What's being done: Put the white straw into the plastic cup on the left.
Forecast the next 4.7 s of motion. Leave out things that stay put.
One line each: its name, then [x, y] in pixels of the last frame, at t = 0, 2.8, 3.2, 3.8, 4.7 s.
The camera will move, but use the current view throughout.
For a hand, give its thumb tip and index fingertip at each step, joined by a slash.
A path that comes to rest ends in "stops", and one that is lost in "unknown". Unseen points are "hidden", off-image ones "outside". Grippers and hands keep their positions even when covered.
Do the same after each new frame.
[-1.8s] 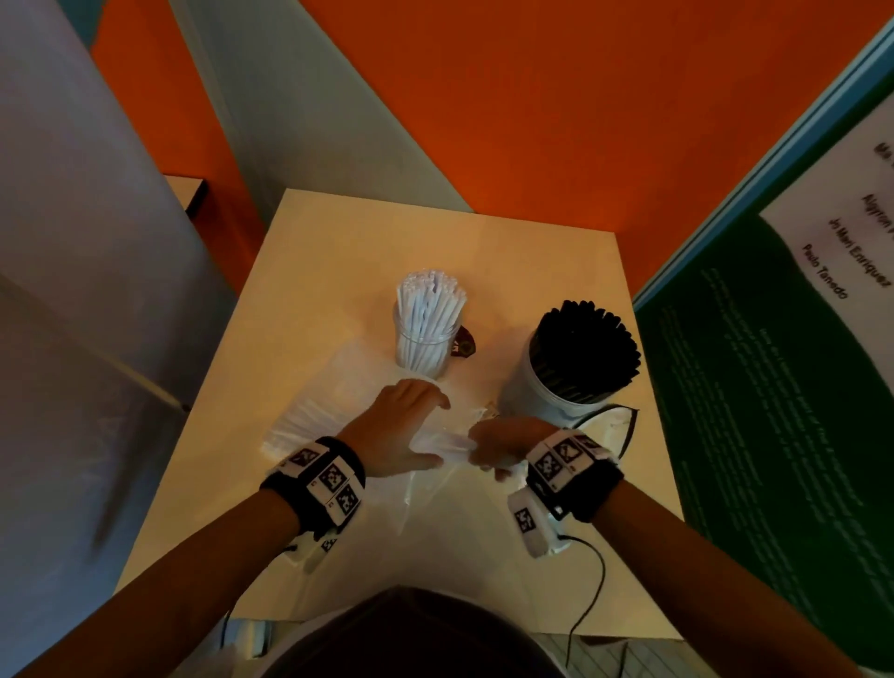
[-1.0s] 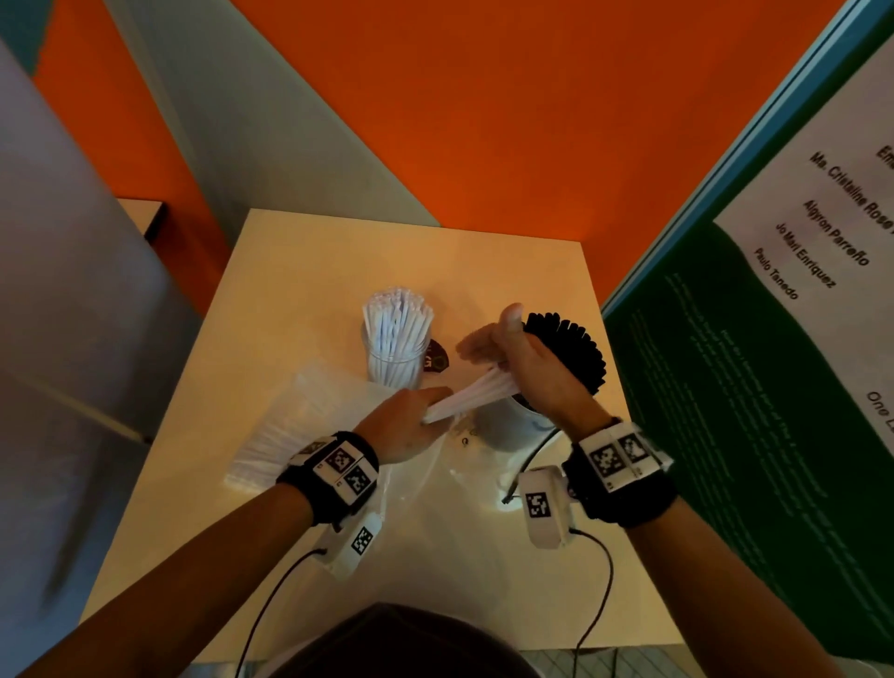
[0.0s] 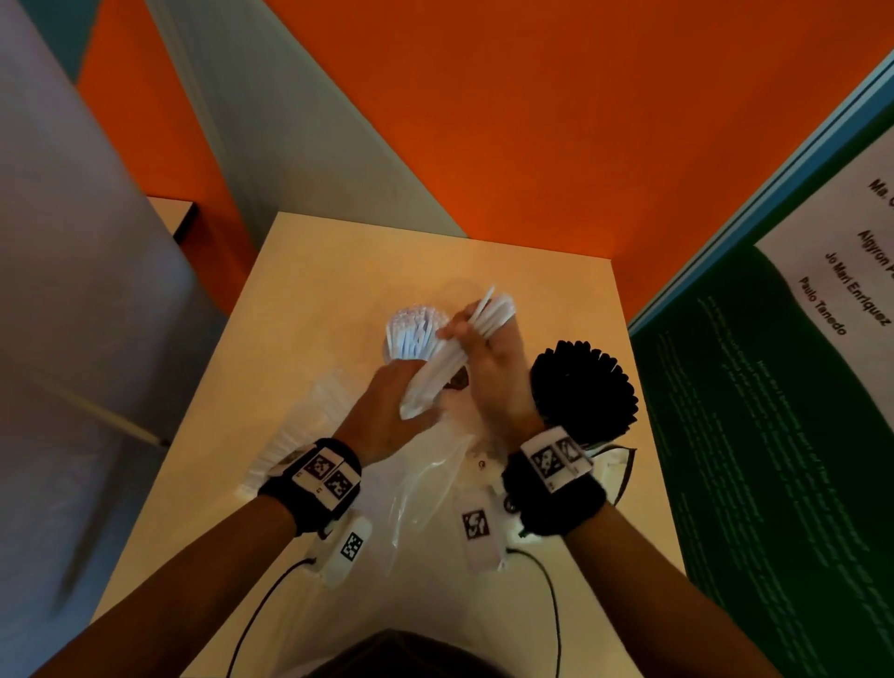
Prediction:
bunch of white straws: hidden hidden [458, 492] [477, 436] [467, 306]
left hand: [445, 408]/[438, 368] [404, 458]/[398, 459] [463, 513]/[469, 448] [460, 451]/[468, 451] [395, 399]/[395, 358]

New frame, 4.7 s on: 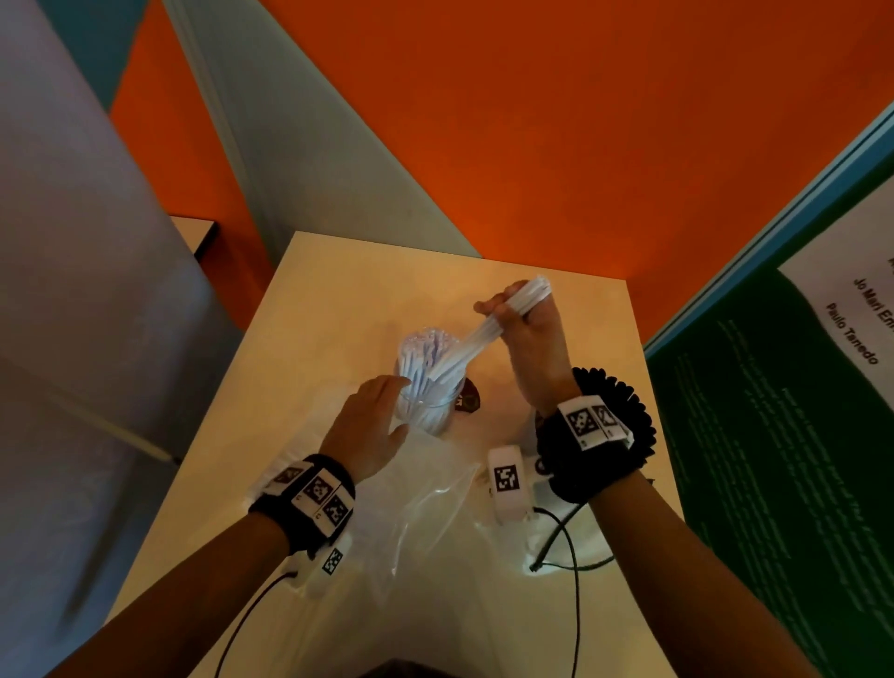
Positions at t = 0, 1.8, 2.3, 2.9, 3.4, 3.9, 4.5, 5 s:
bunch of white straws: hidden hidden hidden [419, 497] [510, 504] [467, 462] [480, 342] hidden
clear plastic bag: [370, 482] [339, 455] [340, 448] [368, 469] stops
left hand: [407, 424]/[408, 381] [421, 487]/[415, 479] [416, 477]/[412, 475] [414, 482]/[415, 458] [493, 508]/[495, 491] [456, 472]/[454, 470] [422, 436]/[413, 390] [427, 421]/[390, 363]

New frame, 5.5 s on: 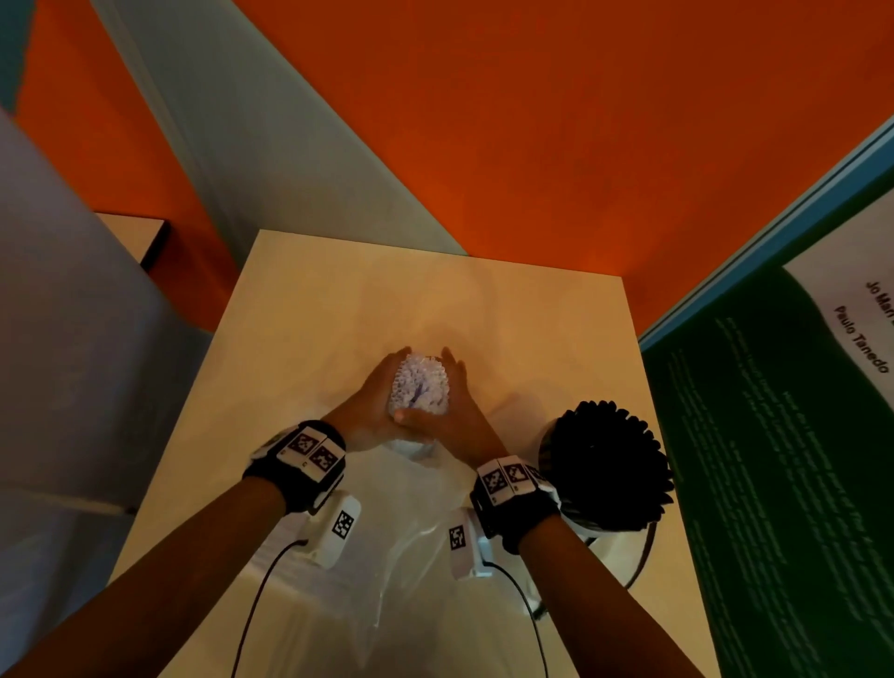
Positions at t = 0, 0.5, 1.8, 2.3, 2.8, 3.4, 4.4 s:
bunch of white straws: hidden hidden hidden hidden hidden [477, 575] [464, 396]
clear plastic bag: [380, 524] [380, 524] [315, 602] [280, 647] [277, 635] [307, 630] [307, 630]
left hand: [428, 435]/[413, 350] [428, 413]/[419, 355] [408, 573]/[404, 559] [384, 599]/[387, 586] [375, 588]/[381, 571] [479, 590]/[475, 550] [399, 455]/[392, 411]
right hand: [390, 413]/[443, 345] [399, 394]/[429, 353] [379, 567]/[383, 550] [408, 638]/[388, 645] [362, 589]/[362, 563] [487, 594]/[511, 616] [499, 354]/[504, 336]

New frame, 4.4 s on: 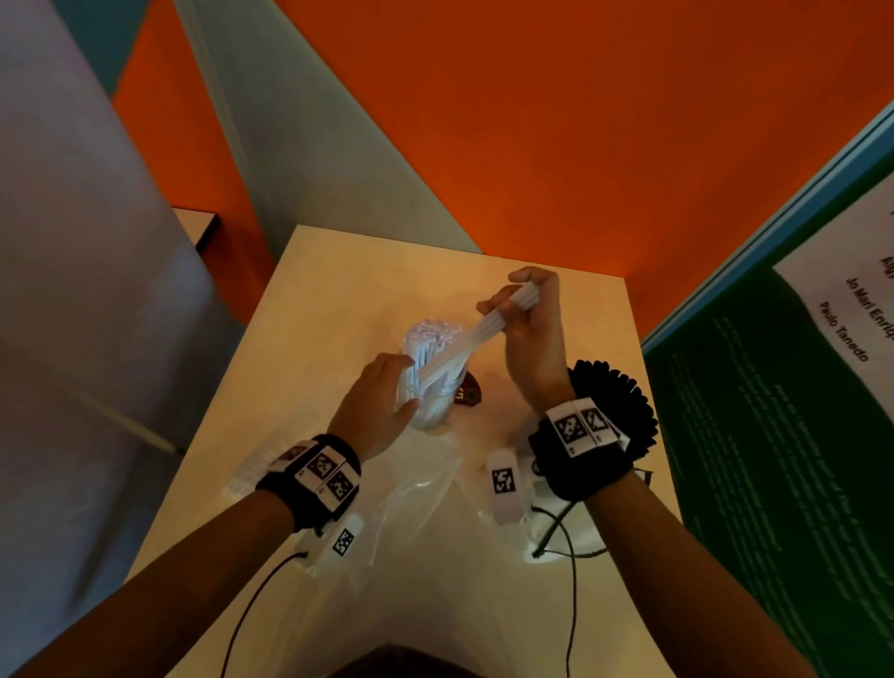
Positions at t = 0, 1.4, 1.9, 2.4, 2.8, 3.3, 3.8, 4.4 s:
bunch of white straws: hidden hidden hidden hidden [439, 508] [499, 453] [460, 406] [473, 335]
clear plastic bag: [366, 472] [346, 458] [342, 451] [346, 445] [355, 458] stops
left hand: [416, 399]/[411, 362] [391, 483]/[404, 473] [388, 482]/[399, 472] [391, 479]/[401, 466] [440, 527]/[447, 455] [472, 471]/[462, 476] [453, 428]/[458, 431] [418, 428]/[428, 379]

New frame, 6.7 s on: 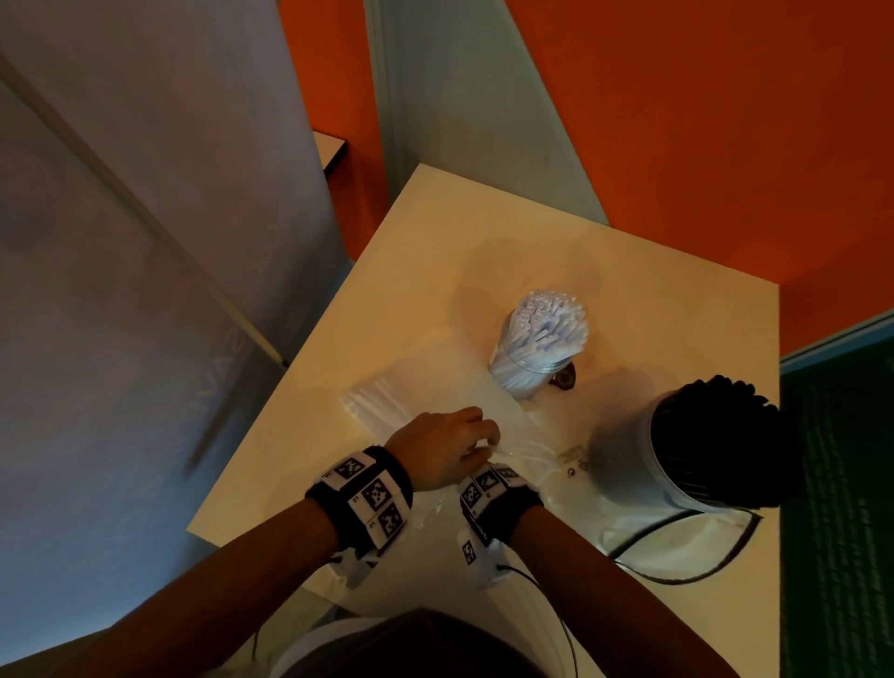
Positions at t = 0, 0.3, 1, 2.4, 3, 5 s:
clear plastic bag: [440, 405] [427, 397] [468, 415] [468, 415] [468, 415] [448, 492]
left hand: [491, 447]/[497, 438] [477, 430]/[481, 422] [543, 447]/[555, 436] [555, 380]/[514, 283] [567, 348]/[548, 288] [504, 530]/[512, 528]

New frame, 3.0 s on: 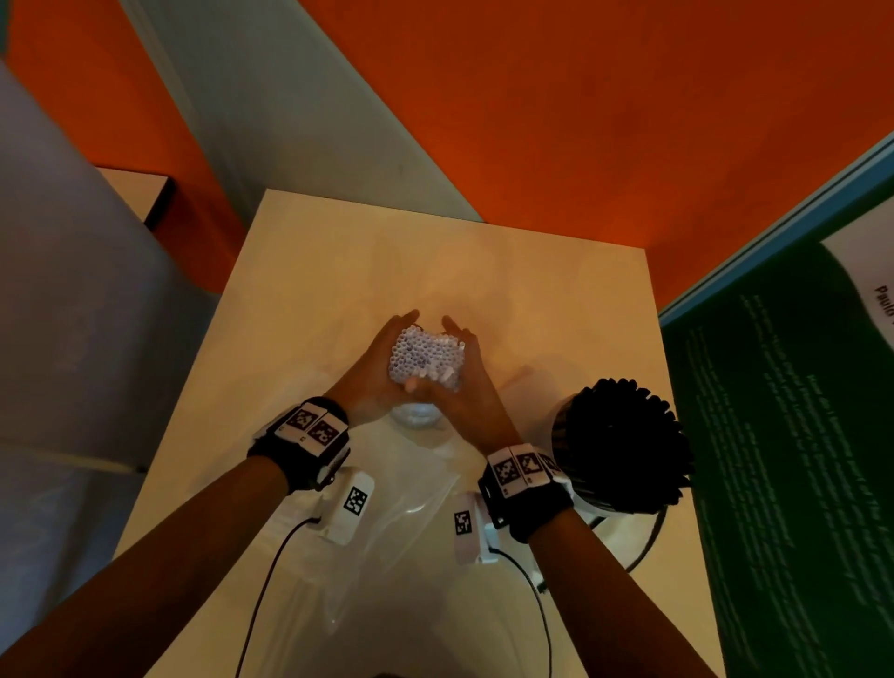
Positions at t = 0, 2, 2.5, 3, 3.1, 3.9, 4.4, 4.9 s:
bunch of white straws: hidden hidden hidden [467, 557] [470, 537] [452, 418] [468, 339] hidden
clear plastic bag: [374, 482] [335, 614] [295, 572] [304, 539] stops
left hand: [444, 391]/[419, 318] [411, 632]/[424, 619] [379, 571]/[393, 552] [474, 567]/[475, 545] [462, 539]/[448, 530] [453, 449]/[446, 440] [431, 422]/[377, 337] [441, 414]/[386, 311]

